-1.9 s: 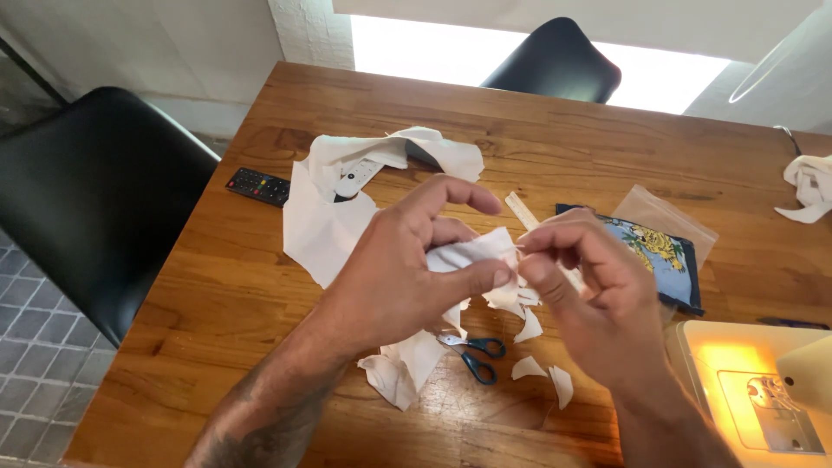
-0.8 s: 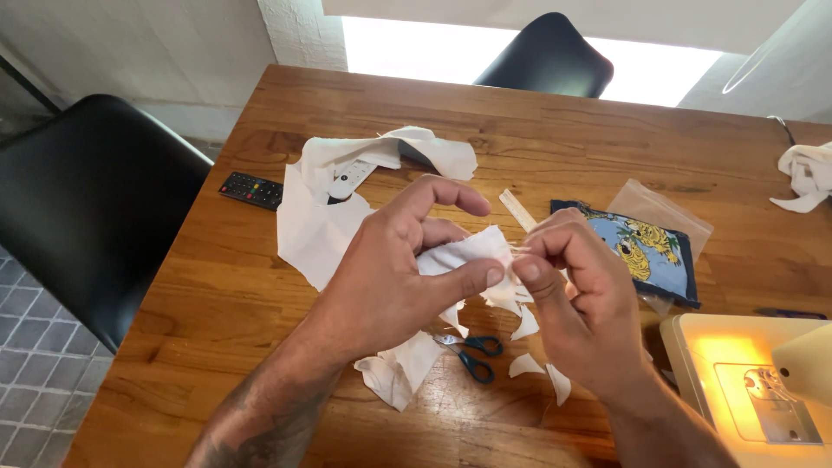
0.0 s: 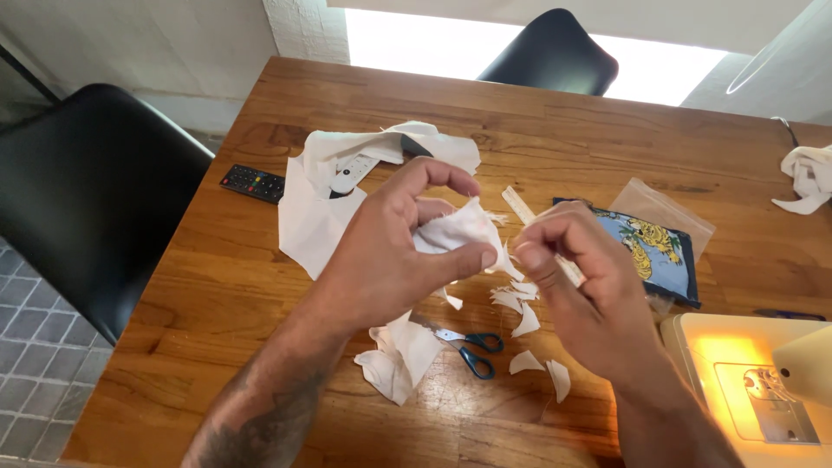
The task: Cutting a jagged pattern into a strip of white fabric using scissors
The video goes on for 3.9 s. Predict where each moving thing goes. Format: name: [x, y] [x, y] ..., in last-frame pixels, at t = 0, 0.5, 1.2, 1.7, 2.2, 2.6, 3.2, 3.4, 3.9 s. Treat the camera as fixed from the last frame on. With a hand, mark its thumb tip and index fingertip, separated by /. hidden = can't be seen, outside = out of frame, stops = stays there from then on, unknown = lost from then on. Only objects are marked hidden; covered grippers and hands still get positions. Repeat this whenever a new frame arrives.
jagged white fabric strip: [458, 237] [452, 221] [504, 263] [503, 284] [392, 396] [400, 405] [388, 399] [330, 403] [340, 395]
left hand: [494, 258]/[475, 203] [487, 233]/[461, 194] [500, 317]/[499, 289] [303, 333]/[326, 303] [214, 383]/[264, 378] [237, 400]/[247, 386] [267, 389]/[249, 396] [275, 370]/[258, 387] [341, 351]/[334, 336]
right hand: [526, 248]/[524, 256] [521, 243]/[519, 249] [541, 225]/[542, 211] [683, 244]/[684, 216] [581, 420]/[553, 420] outside/[462, 456] [437, 381]/[441, 335] [339, 404]/[341, 344] [326, 344]/[327, 335]

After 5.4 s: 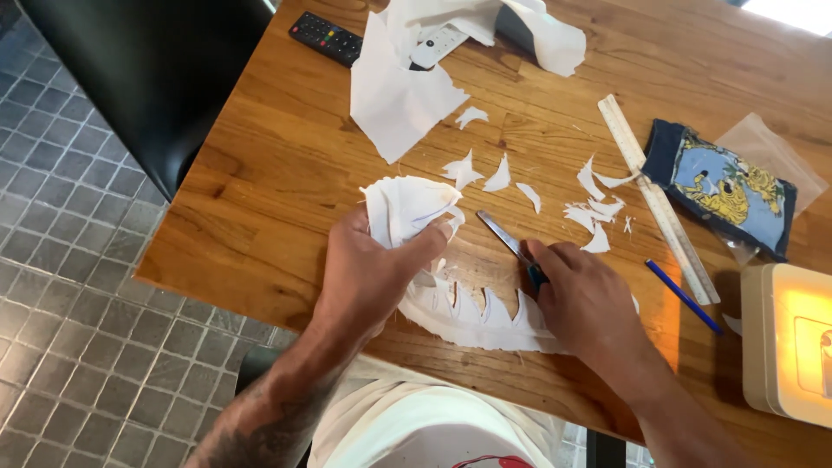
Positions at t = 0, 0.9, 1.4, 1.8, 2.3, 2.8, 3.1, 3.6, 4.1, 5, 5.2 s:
jagged white fabric strip: [435, 306] [441, 244] [440, 245] [441, 243] [439, 240] [445, 240] [437, 235] [441, 236] [443, 236] [445, 313] [454, 314]
blue-handled scissors: [517, 252] [486, 300] [485, 306] [487, 305] [481, 307] [485, 306] [481, 310] [484, 308] [484, 308] [494, 286] [498, 279]
left hand: [456, 229]/[429, 225] [470, 259]/[455, 252] [472, 257]/[468, 242] [476, 257]/[466, 248] [470, 258]/[468, 246] [468, 266]/[477, 251] [465, 260]/[469, 246] [467, 261]/[470, 244] [466, 261]/[470, 241] [474, 237]/[471, 243] [472, 263]/[452, 272]
right hand: [549, 285]/[537, 250] [490, 358]/[481, 305] [488, 365]/[483, 309] [488, 365]/[482, 311] [483, 364]/[475, 315] [488, 365]/[480, 312] [484, 371]/[475, 317] [489, 368]/[476, 318] [489, 363]/[474, 319] [498, 342]/[500, 282] [501, 332]/[505, 275]

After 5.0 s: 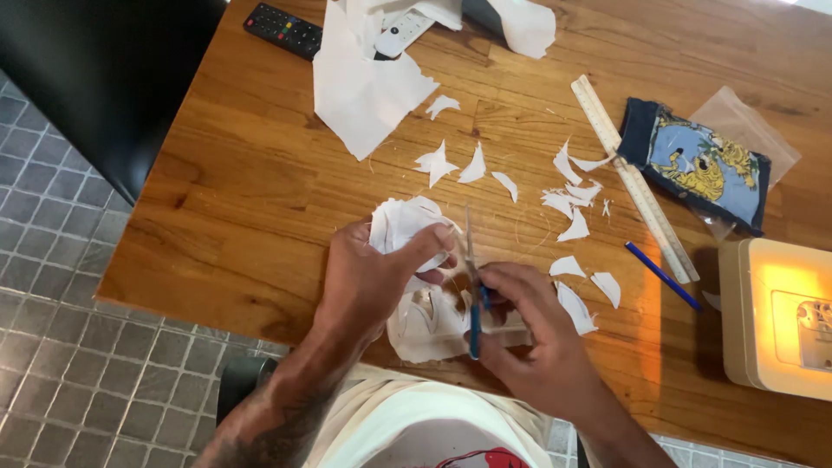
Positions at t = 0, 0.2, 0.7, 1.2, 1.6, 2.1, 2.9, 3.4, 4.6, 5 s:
jagged white fabric strip: [422, 312] [432, 312] [424, 318] [424, 320] [424, 320] [426, 319] [475, 320] [480, 329] stops
blue-handled scissors: [473, 279] [478, 271] [485, 288] [473, 291] [475, 296] [476, 295] [511, 290] [511, 301] [512, 297] [517, 297]
left hand: [448, 232]/[446, 238] [447, 258]/[427, 269] [450, 242]/[428, 246] [448, 256]/[433, 236] [446, 262]/[425, 245] [450, 262]/[423, 246] [466, 275]/[455, 262] [468, 296]/[476, 288] [475, 291]/[476, 297] [476, 291]/[466, 303]
right hand: [481, 336]/[479, 275] [483, 326]/[484, 267] [492, 343]/[472, 292] [486, 345]/[474, 296] [496, 349]/[478, 304] [499, 346]/[479, 302] [542, 336]/[514, 282] [551, 347]/[516, 290] [554, 337]/[518, 283] [563, 336]/[526, 288]

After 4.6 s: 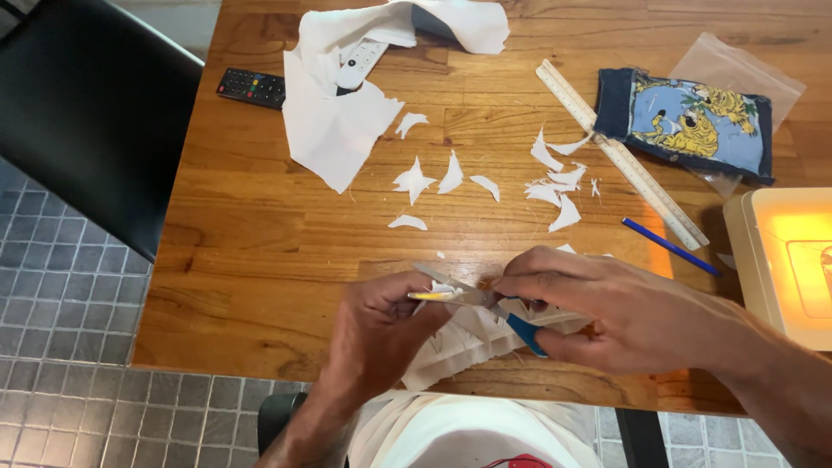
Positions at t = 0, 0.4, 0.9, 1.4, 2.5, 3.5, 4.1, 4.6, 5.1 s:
jagged white fabric strip: [468, 338] [467, 340] [467, 339] [460, 335] [447, 325] [464, 226] [528, 244] [441, 268] [425, 230]
blue-handled scissors: [486, 300] [491, 300] [490, 296] [485, 292] [496, 223] [689, 113] [703, 86] [530, 143] [449, 240]
left hand: [454, 300]/[456, 306] [456, 300]/[447, 313] [449, 299]/[423, 325] [450, 292]/[431, 317] [448, 232]/[438, 207] [438, 253]/[434, 240] [456, 360]/[466, 350] [402, 275]/[429, 277] [383, 219]/[379, 203]
right hand: [535, 333]/[490, 286] [542, 331]/[498, 289] [540, 326]/[499, 285] [536, 318]/[490, 279] [460, 256]/[475, 247] [609, 105]/[616, 125] [658, 55]/[656, 67] [521, 163]/[490, 153] [471, 290]/[446, 251]

